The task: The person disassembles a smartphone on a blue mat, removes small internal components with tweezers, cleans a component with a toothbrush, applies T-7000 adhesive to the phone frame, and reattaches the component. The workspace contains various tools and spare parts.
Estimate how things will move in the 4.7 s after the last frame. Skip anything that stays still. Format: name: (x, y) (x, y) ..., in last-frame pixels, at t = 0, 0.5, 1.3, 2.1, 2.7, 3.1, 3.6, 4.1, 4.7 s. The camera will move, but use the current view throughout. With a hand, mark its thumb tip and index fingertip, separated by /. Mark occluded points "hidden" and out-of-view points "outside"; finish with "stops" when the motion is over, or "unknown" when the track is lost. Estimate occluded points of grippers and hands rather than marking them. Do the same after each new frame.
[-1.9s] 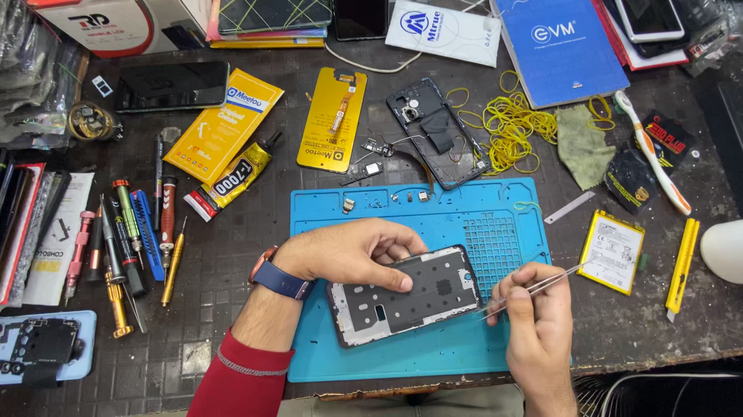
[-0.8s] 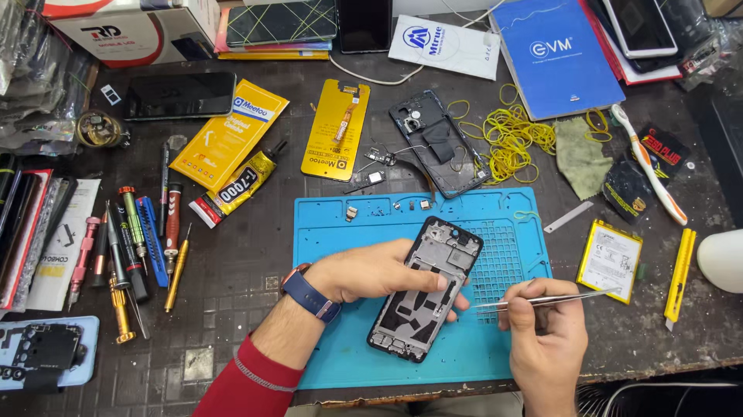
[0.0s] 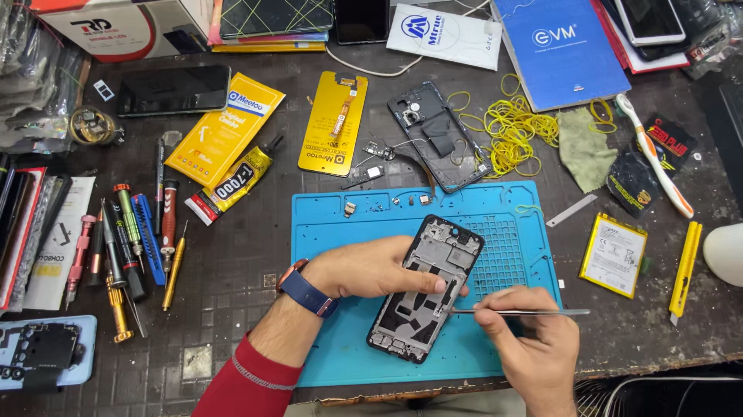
metal tweezers: (520, 312) (519, 309) (542, 296) (539, 304) (530, 315) (504, 327) (498, 329) (490, 331) (498, 329)
left hand: (443, 288)/(459, 283) (444, 289)/(458, 278) (432, 301)/(456, 263) (422, 304)/(444, 251) (424, 299)/(437, 243) (422, 292)/(447, 256) (420, 293)/(451, 260) stops
right hand: (481, 312)/(496, 304) (479, 313)/(495, 302) (522, 294)/(522, 285) (520, 303)/(526, 293) (503, 309)/(512, 303) (481, 319)/(488, 312) (475, 323)/(482, 320) (466, 324)/(475, 321) (472, 320)/(483, 324)

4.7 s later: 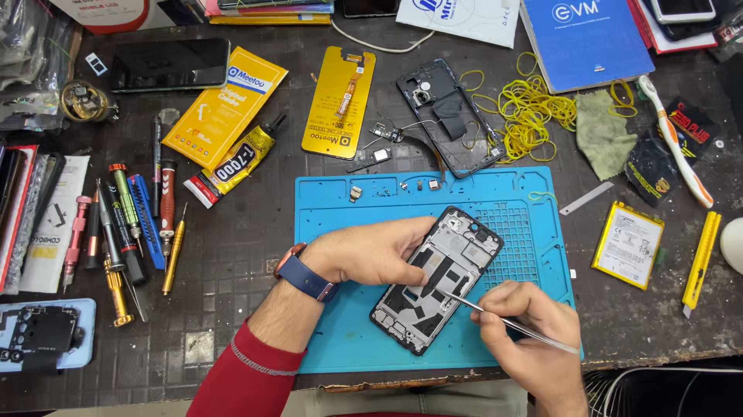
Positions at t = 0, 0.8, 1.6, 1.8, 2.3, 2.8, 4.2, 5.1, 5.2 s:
phone frame: (437, 280) (436, 278) (418, 313) (420, 309) (415, 308) (428, 304) (445, 291) (392, 291) (394, 289)
metal tweezers: (509, 322) (505, 322) (578, 293) (589, 292) (589, 289) (589, 291) (614, 297) (663, 279) (667, 282)
left hand: (426, 285)/(464, 246) (426, 284)/(460, 248) (450, 265)/(471, 253) (452, 270)/(476, 247) (443, 258)/(442, 235) (392, 257)/(431, 232) (393, 271)/(404, 262) (417, 265)/(410, 211) (416, 257)/(403, 214)
right hand: (482, 312)/(493, 316) (478, 313)/(489, 316) (572, 288)/(571, 269) (588, 284)/(566, 268) (573, 286)/(572, 259) (573, 286)/(564, 278) (584, 280)/(630, 254) (593, 278)/(634, 263) (597, 279)/(640, 263)

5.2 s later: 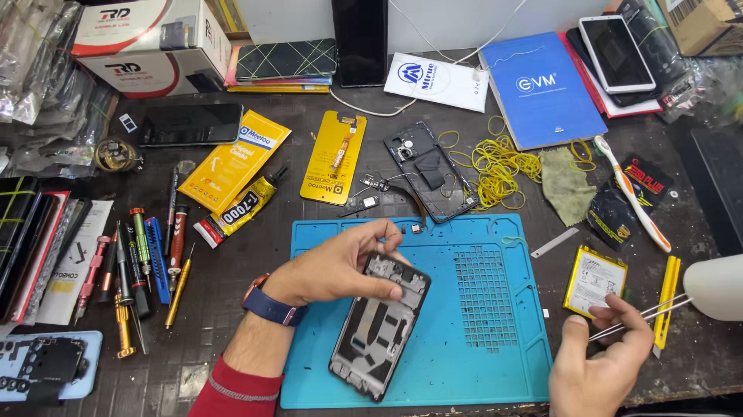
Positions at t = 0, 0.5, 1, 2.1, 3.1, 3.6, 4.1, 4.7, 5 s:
phone frame: (380, 327) (372, 332) (387, 340) (386, 348) stops
metal tweezers: (636, 320) (641, 327) (612, 321) (463, 211) (469, 206) (467, 209) (473, 209) (475, 209) (494, 204)
small square camera module: (416, 228) (416, 228) (416, 228) (416, 228) (414, 229) (413, 230) (415, 230) (420, 232) (437, 227)
orange and black flex cable: (411, 198) (411, 198) (411, 198) (404, 192) (378, 203) stops
left hand: (397, 295)/(388, 256) (408, 320)/(434, 273) (432, 329)/(441, 297) (430, 319)/(427, 315) (409, 249)/(410, 232) (409, 248)/(410, 230) (408, 247)/(408, 233) (396, 240)/(400, 227) (394, 243)/(402, 232)
right hand: (573, 318)/(611, 302) (571, 324)/(631, 304) (604, 329)/(599, 287) (462, 215)/(458, 205) (475, 199)/(472, 196) (473, 198)/(471, 205) (480, 196)/(477, 209) (487, 194)/(479, 209) (512, 185)/(505, 200)

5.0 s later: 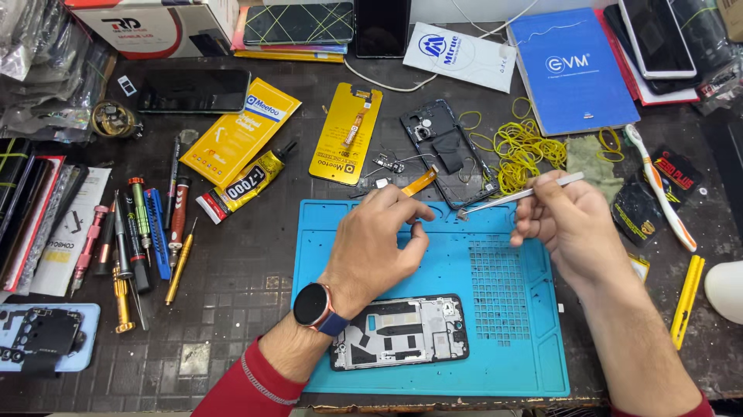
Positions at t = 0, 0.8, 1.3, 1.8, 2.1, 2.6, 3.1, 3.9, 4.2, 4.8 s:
phone frame: (399, 332) (399, 332) (399, 332) (399, 332) (409, 334) (408, 334) (414, 332) (409, 348) (462, 353) (464, 360)
metal tweezers: (522, 193) (601, 235) (561, 349) (536, 390) (544, 379) (589, 317) (574, 314) (591, 300) (598, 303) (600, 306)
small square camera module: (462, 214) (513, 223) (489, 310) (469, 340) (481, 324) (521, 268) (512, 282) stops
left hand: (417, 229)/(426, 218) (439, 262)/(447, 256) (438, 265)/(449, 256) (452, 292)/(460, 278) (463, 309)/(457, 293) (460, 319)/(461, 296) (464, 308)/(462, 281) (453, 306)/(438, 282) (447, 297)/(416, 278) (458, 370)/(475, 305)
right hand: (544, 175)/(535, 190) (623, 224)/(614, 248) (577, 346)/(576, 353) (557, 384)/(543, 392) (565, 378)/(566, 384) (597, 318)/(602, 317) (579, 311)/(577, 306) (602, 309)/(582, 295) (608, 316)/(587, 298) (609, 317)/(584, 302)

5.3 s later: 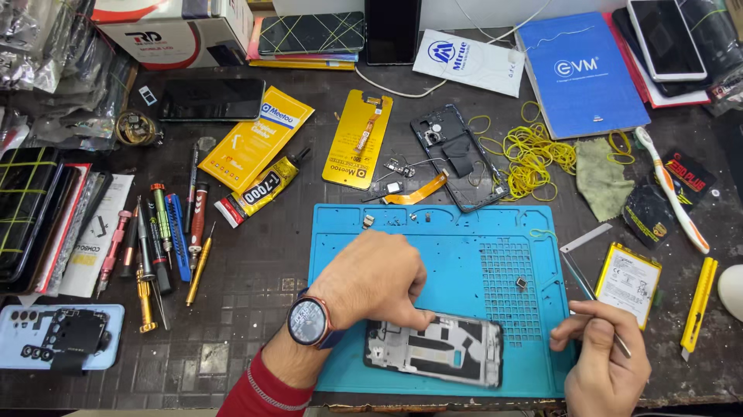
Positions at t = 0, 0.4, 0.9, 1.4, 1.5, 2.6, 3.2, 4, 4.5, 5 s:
metal tweezers: (597, 306) (591, 303) (594, 303) (596, 306) (596, 305) (650, 341) (627, 329) (623, 331) (617, 327) (596, 319)
small black circuit board: (399, 168) (399, 168) (398, 175) (388, 176) (387, 174) (484, 261) (493, 270) (455, 269) (459, 276) (481, 292)
left hand: (425, 322)/(401, 301) (428, 254)/(416, 236) (392, 191)/(398, 173) (381, 185)/(379, 172) (381, 181)/(377, 170) (474, 258)/(476, 260) (480, 265)/(494, 253) (447, 236)/(468, 263) (457, 249)/(482, 274) (478, 267)/(495, 280)
right hand: (599, 315)/(580, 306) (588, 315)/(575, 305) (586, 314)/(574, 306) (590, 319)/(579, 308) (592, 317)/(579, 310) (660, 352)/(639, 341) (658, 334)/(629, 330) (658, 335)/(625, 332) (611, 328)/(616, 332) (597, 322)/(599, 321)

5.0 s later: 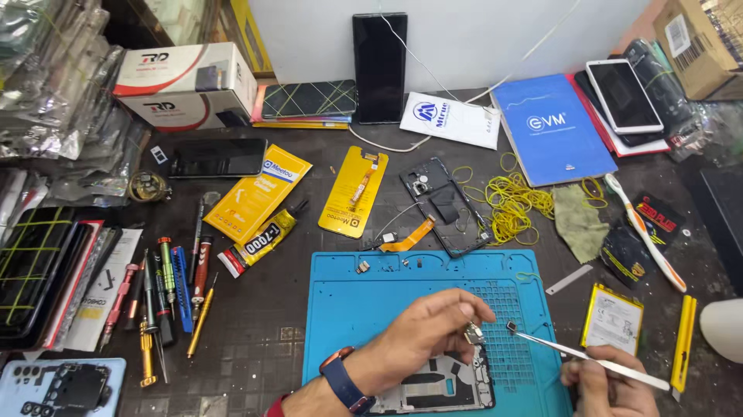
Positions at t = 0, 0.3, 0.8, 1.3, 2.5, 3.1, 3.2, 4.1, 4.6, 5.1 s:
metal tweezers: (591, 359) (609, 365) (589, 358) (597, 363) (618, 365) (629, 373) (624, 380) (585, 403) outside outside
small black circuit board: (472, 332) (476, 330) (468, 321) (472, 335) (485, 351) (482, 349) (480, 349) (486, 361) stops
left hand: (468, 308)/(485, 320) (471, 308)/(480, 311) (459, 298)/(471, 304) (476, 313)/(489, 321) (482, 353)/(490, 340) (479, 353)/(489, 343) (478, 350)/(487, 342) (482, 364)/(497, 355) (479, 364)/(488, 359) (483, 367)/(495, 358)
right hand: (592, 362)/(594, 361) (620, 366)/(612, 366) (573, 362)/(589, 348) (578, 365)/(591, 351) (579, 373)/(603, 349) (568, 374)/(594, 360) (570, 379)/(592, 366) (532, 385)/(540, 377) (519, 393)/(532, 385) (517, 391)/(528, 386)

